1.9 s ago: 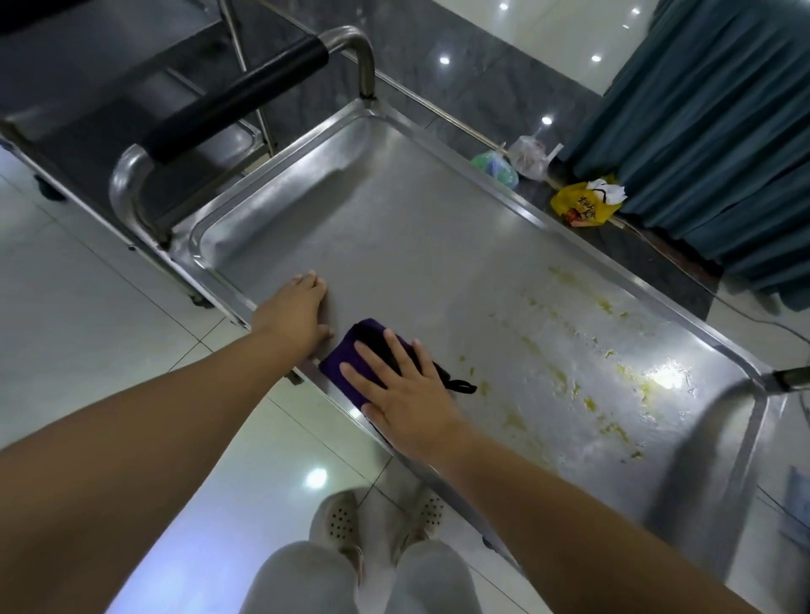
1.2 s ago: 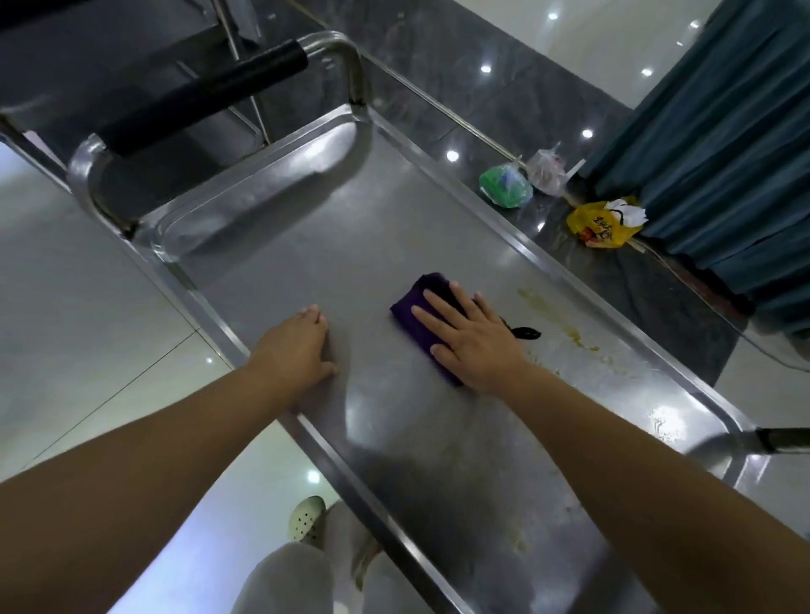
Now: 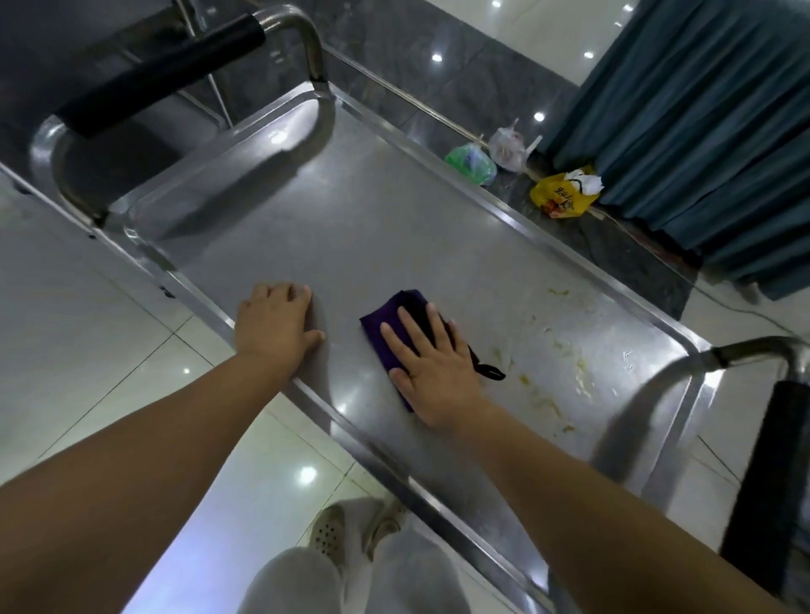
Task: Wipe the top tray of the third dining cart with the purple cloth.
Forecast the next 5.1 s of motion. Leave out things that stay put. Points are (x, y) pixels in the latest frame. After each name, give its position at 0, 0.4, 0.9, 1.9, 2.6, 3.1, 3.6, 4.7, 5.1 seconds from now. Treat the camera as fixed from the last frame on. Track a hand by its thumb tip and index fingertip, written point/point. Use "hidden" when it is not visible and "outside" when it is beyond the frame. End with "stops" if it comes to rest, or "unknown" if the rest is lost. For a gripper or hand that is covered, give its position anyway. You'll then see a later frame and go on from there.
purple cloth: (411, 342) (369, 409) (460, 390) (591, 309) (476, 467) (568, 412) (651, 320) (554, 538) (638, 420)
left hand: (323, 327)/(305, 284) (316, 338)/(303, 306) (386, 361)/(367, 318) (416, 397)/(376, 319) (424, 406)/(445, 355) (462, 426)/(471, 364) (476, 412)/(482, 351) (466, 433)/(470, 370) (471, 423)/(477, 361)
right hand: (393, 364)/(386, 321) (361, 441)/(342, 400) (457, 417)/(432, 379) (570, 319)/(572, 283) (472, 509)/(450, 465) (569, 439)/(540, 393) (652, 351)/(627, 302) (524, 577)/(513, 535) (634, 441)/(616, 395)

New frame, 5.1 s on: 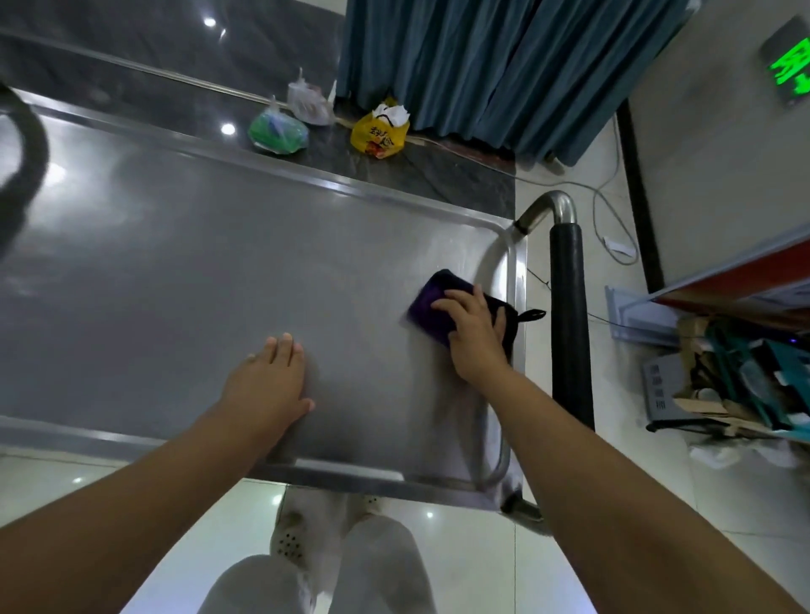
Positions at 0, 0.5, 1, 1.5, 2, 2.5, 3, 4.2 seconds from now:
purple cloth: (458, 315) (493, 241) (497, 348) (449, 473) (458, 476) (432, 467) (240, 452) (267, 423)
left hand: (314, 391)/(299, 331) (319, 382)/(305, 324) (315, 395)/(299, 335) (311, 399)/(296, 340) (311, 401)/(297, 342) (179, 427)/(189, 337) (193, 396)/(212, 341) (211, 381)/(254, 377)
right hand: (462, 333)/(436, 302) (479, 251)/(478, 224) (479, 356)/(493, 320) (430, 472)/(460, 431) (442, 494)/(463, 438) (415, 469)/(450, 432) (212, 460)/(247, 404) (231, 460)/(251, 445)

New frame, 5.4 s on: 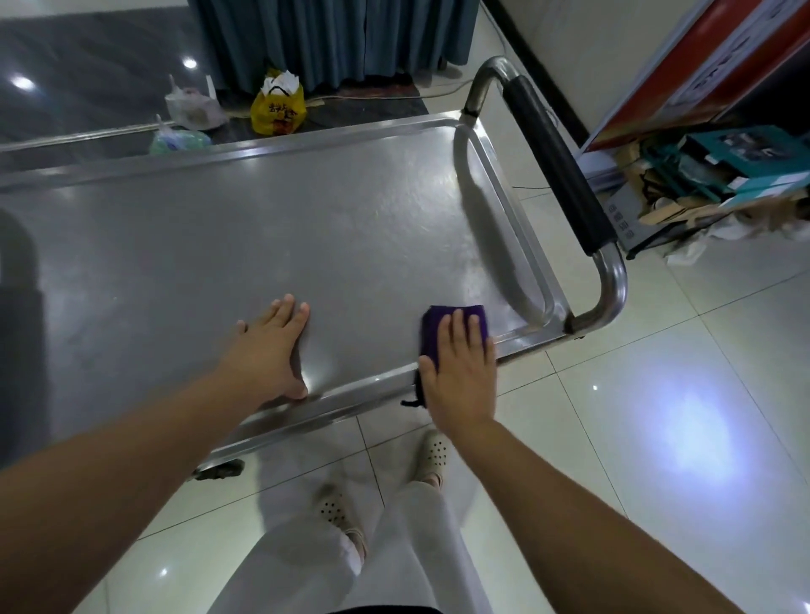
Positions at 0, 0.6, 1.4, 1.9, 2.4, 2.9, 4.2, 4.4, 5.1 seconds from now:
purple cloth: (454, 349) (464, 330) (336, 304) (475, 229) (347, 244) (384, 211) (297, 195) (379, 169) (392, 145)
left hand: (305, 393)/(302, 299) (312, 391)/(308, 300) (309, 384)/(267, 295) (312, 379)/(270, 294) (312, 373)/(269, 287) (316, 349)/(269, 282) (274, 336)/(258, 258) (275, 334)/(257, 257) (266, 323)/(253, 254)
right hand: (429, 350)/(451, 313) (441, 330)/(460, 289) (307, 316)/(307, 269) (456, 232)/(466, 193) (319, 256)/(318, 210) (360, 231)/(358, 182) (275, 217)/(263, 171) (355, 183)/(354, 139) (368, 146)/(381, 112)

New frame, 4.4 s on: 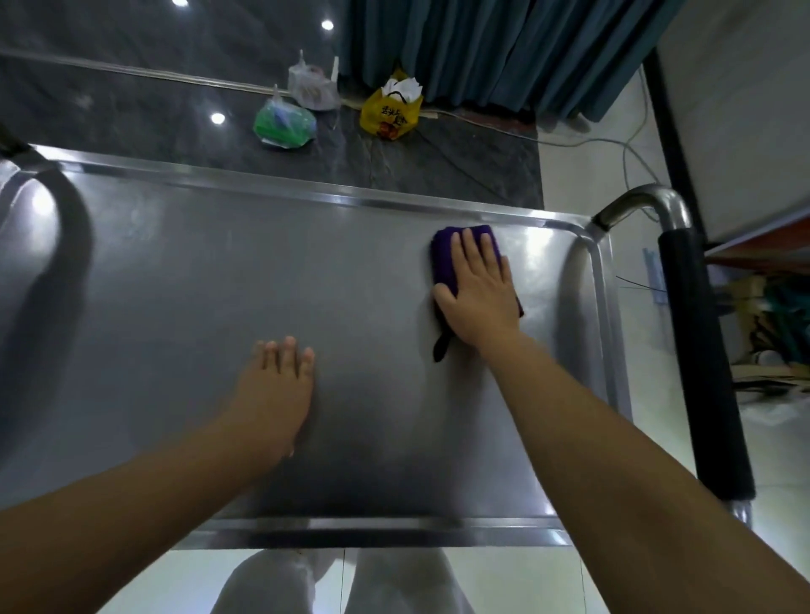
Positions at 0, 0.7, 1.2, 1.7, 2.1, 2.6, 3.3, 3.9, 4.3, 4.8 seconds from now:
purple cloth: (473, 276) (498, 251) (327, 240) (246, 230) (134, 212) outside (280, 265) (56, 282) outside (177, 323)
left hand: (290, 437)/(304, 339) (285, 422)/(300, 336) (195, 379)/(208, 305) outside outside outside outside outside outside outside
right hand: (441, 283)/(459, 233) (471, 244)/(500, 209) (296, 230)/(324, 191) (213, 221)/(247, 183) (89, 206)/(122, 161) outside (250, 260)/(290, 221) (6, 279)/(49, 225) outside (136, 325)/(172, 268)

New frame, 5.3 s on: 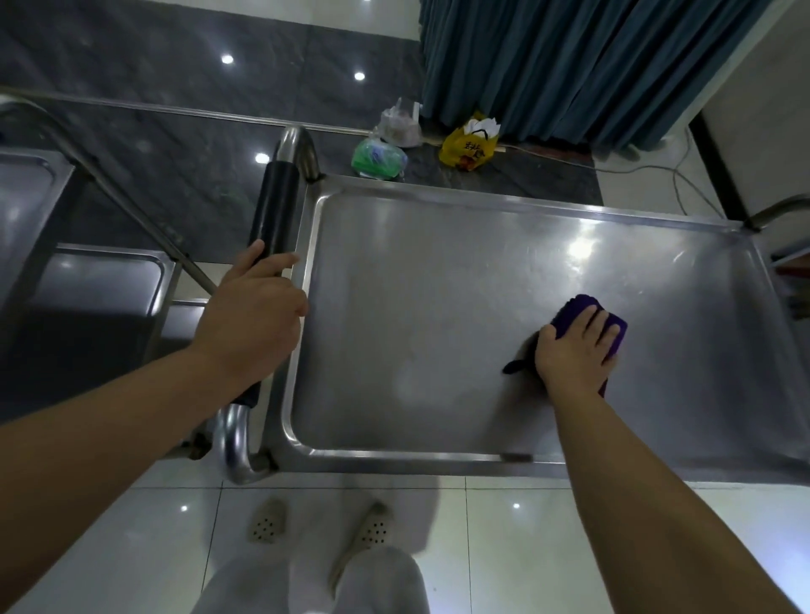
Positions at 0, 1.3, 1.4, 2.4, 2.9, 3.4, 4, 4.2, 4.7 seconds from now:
purple cloth: (581, 341) (479, 366) (516, 365) (326, 415) (427, 438) (574, 449) (421, 470) (342, 463) (382, 449)
left hand: (285, 313)/(295, 327) (266, 400)/(288, 382) (272, 403)/(293, 389) (270, 391)/(278, 382) (260, 400)/(274, 399) (267, 403)/(280, 411) (268, 399)/(281, 411) (273, 412)/(280, 415) (283, 464)/(284, 453)
right hand: (554, 330)/(594, 310) (449, 372)/(470, 322) (487, 370)/(511, 321) (268, 429)/(293, 369) (395, 446)/(418, 388) (548, 455)/(575, 401) (384, 508)/(417, 441) (306, 521)/(328, 444) (379, 510)/(369, 441)

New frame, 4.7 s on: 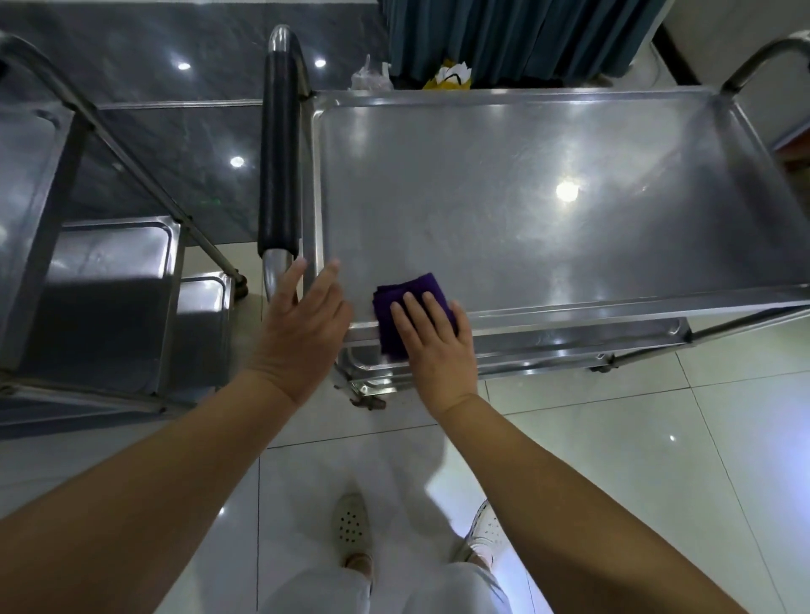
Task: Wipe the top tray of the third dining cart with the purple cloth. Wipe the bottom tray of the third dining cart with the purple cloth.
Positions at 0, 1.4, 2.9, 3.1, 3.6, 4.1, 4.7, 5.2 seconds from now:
purple cloth: (414, 314) (792, 288) (684, 357) (680, 365) (667, 350) (665, 341) (642, 269) (627, 322)
left hand: (330, 301)/(328, 305) (764, 327)/(751, 305) (677, 340)/(659, 337) (680, 349)/(661, 357) (661, 332)/(668, 332) (613, 324)/(598, 301) (603, 329)/(583, 313) (594, 327)/(583, 311)
right hand: (420, 374)/(402, 304) (776, 317)/(802, 271) (672, 363)/(694, 345) (673, 371)/(692, 358) (648, 372)/(667, 345) (665, 346)/(656, 320) (634, 274)/(638, 252) (623, 327)/(614, 305)

